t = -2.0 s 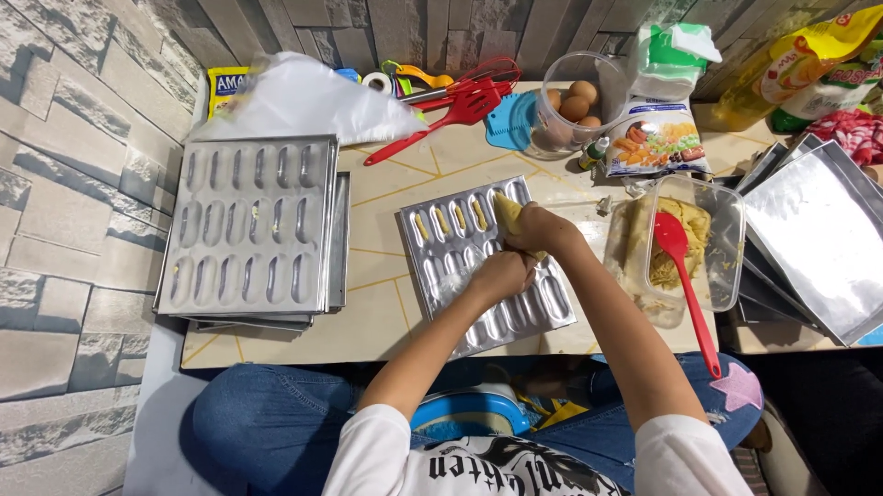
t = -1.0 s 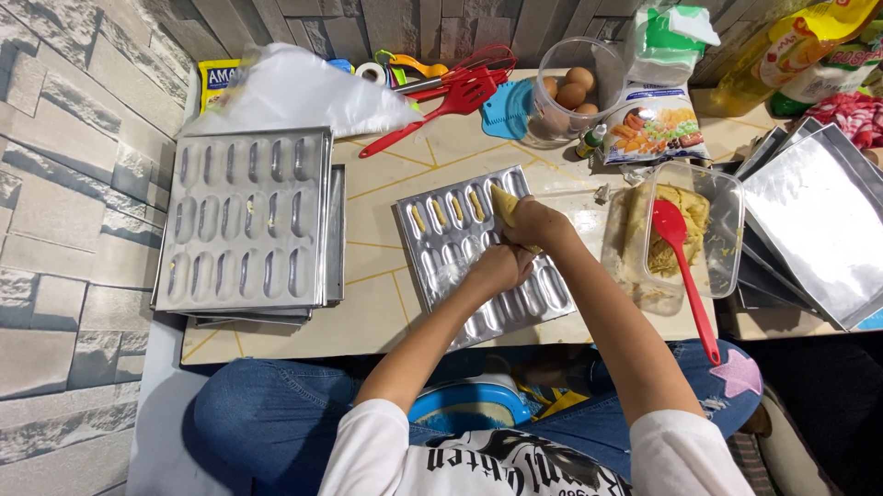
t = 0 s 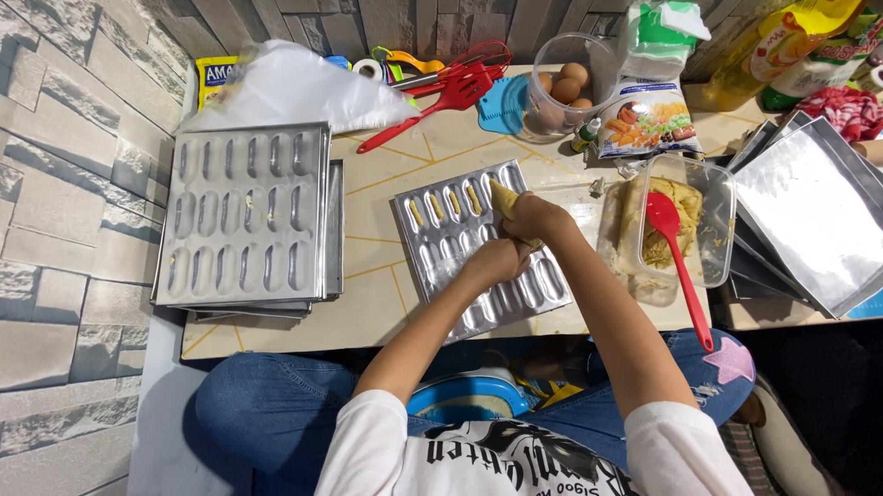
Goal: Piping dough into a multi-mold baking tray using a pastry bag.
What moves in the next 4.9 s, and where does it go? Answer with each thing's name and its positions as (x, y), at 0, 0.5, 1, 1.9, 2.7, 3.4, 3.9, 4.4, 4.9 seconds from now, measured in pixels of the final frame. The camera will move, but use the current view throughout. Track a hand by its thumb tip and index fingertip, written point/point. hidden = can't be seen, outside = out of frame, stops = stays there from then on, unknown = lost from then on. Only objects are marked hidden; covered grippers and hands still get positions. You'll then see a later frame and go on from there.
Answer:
pastry bag filled with yellow dough: (509, 208) (508, 208) (508, 210) (511, 209) (525, 220) stops
right hand: (498, 222)/(529, 215) (497, 221)/(527, 216) (499, 221)/(527, 218) (502, 223)/(528, 221) (496, 206)/(517, 201) (496, 193)/(517, 194) stops

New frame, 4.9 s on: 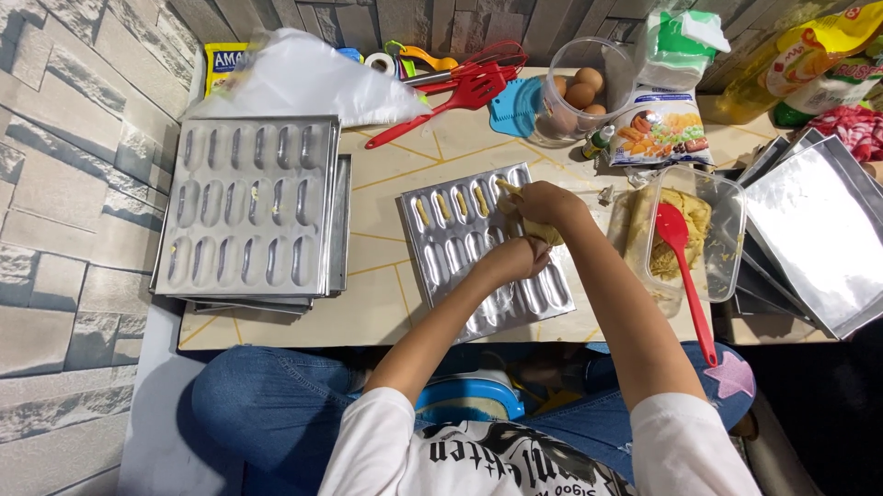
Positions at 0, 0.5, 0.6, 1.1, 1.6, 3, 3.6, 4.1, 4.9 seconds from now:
pastry bag filled with yellow dough: (539, 231) (541, 230) (541, 232) (540, 237) (541, 238) (544, 246) stops
left hand: (548, 258)/(529, 263) (549, 259)/(532, 263) (548, 261)/(531, 265) (548, 267)/(536, 271) (550, 267)/(534, 273) (553, 275)/(536, 280) (552, 277)/(537, 279) (557, 278)/(546, 279) (560, 282)/(550, 286)
right hand: (511, 197)/(529, 203) (512, 195)/(529, 202) (513, 197)/(529, 204) (515, 206)/(527, 211) (517, 211)/(527, 212) (517, 218)/(525, 218) (515, 221)/(525, 221) stops

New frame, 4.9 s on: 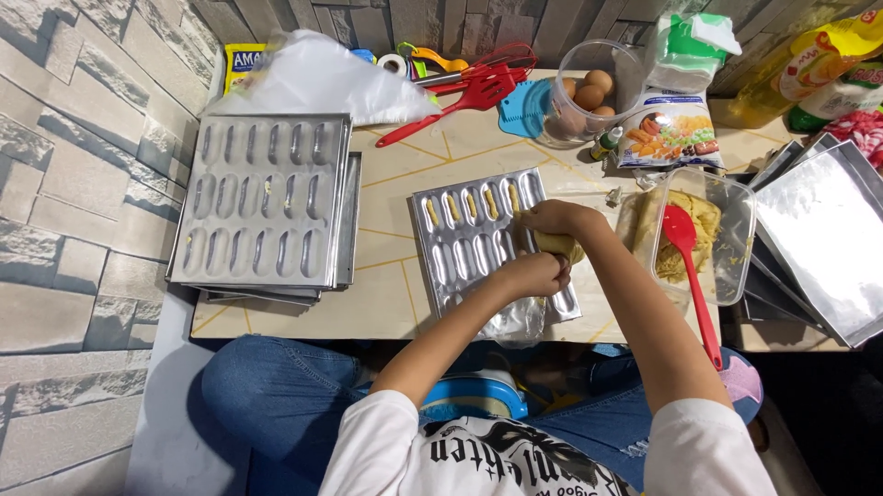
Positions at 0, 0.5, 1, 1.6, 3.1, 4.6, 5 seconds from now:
pastry bag filled with yellow dough: (555, 242) (555, 246) (567, 246) (605, 241) (607, 227) stops
red silicone spoon spatula: (690, 267) (690, 267) (690, 267) (690, 267) (541, 235) (534, 219) (529, 216)
left hand: (564, 278)/(554, 283) (562, 278)/(544, 290) (477, 274)/(476, 256) (438, 243)/(422, 216) (433, 234)/(428, 211) stops
right hand: (520, 223)/(532, 223) (515, 220)/(533, 221) (525, 217)/(541, 216) (575, 202)/(598, 202) (567, 295)/(550, 263) (556, 289)/(550, 252) (556, 295)/(545, 255)

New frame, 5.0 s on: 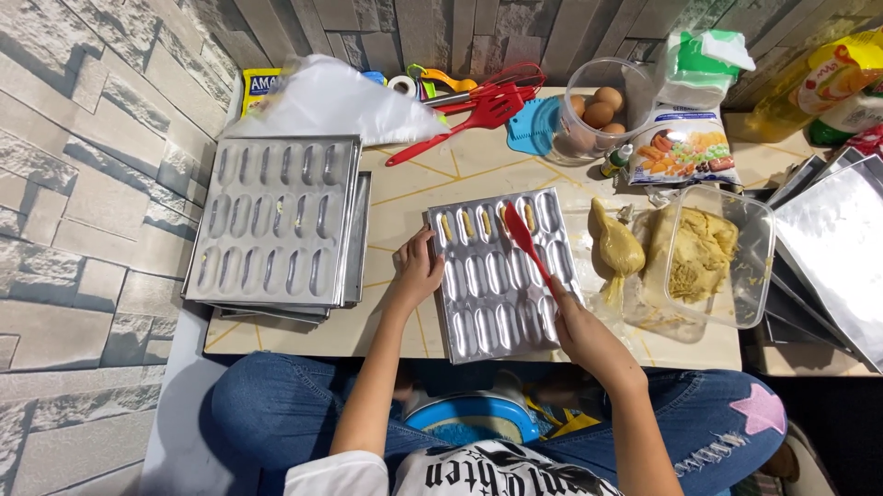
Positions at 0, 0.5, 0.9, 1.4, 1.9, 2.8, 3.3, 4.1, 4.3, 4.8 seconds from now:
pastry bag filled with yellow dough: (620, 248) (620, 248) (620, 248) (620, 248) (620, 248) (620, 248) (620, 248) (602, 271) (585, 279) (568, 280)
red silicone spoon spatula: (531, 249) (528, 238) (530, 232) (560, 239) (553, 241) (733, 251) (725, 255) (732, 291) stops
left hand: (441, 258)/(436, 233) (442, 260)/(435, 234) (442, 259)/(436, 234) (442, 259)/(435, 234) (442, 260)/(436, 234) (441, 261)/(434, 234) (459, 260)/(457, 235) (568, 330)/(568, 307) (578, 331)/(589, 308) (551, 326)/(544, 341)
right hand: (566, 322)/(554, 280) (558, 318)/(555, 265) (561, 312)/(554, 263) (587, 322)/(584, 266) (578, 312)/(574, 270) (723, 330)/(734, 298) (670, 286)/(677, 256) (597, 279)/(620, 259) (579, 291)/(597, 271) (559, 290)/(558, 248)

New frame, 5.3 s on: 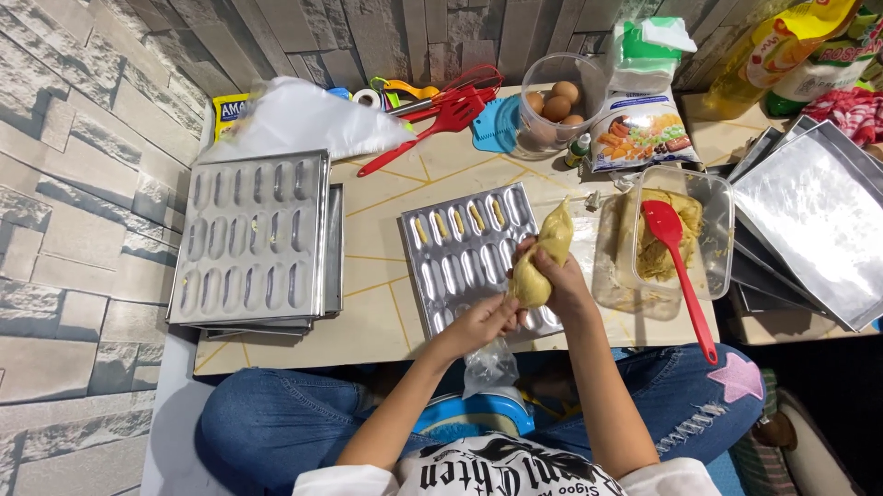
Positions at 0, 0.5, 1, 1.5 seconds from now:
pastry bag filled with yellow dough: (539, 266) (500, 275) (528, 241) (547, 244)
left hand: (516, 295)/(512, 324) (503, 292)/(514, 286) (522, 296)/(527, 327) (533, 309)/(533, 338)
right hand: (542, 254)/(520, 244) (519, 271)/(479, 269) (539, 262)/(526, 281) (546, 261)/(536, 273)

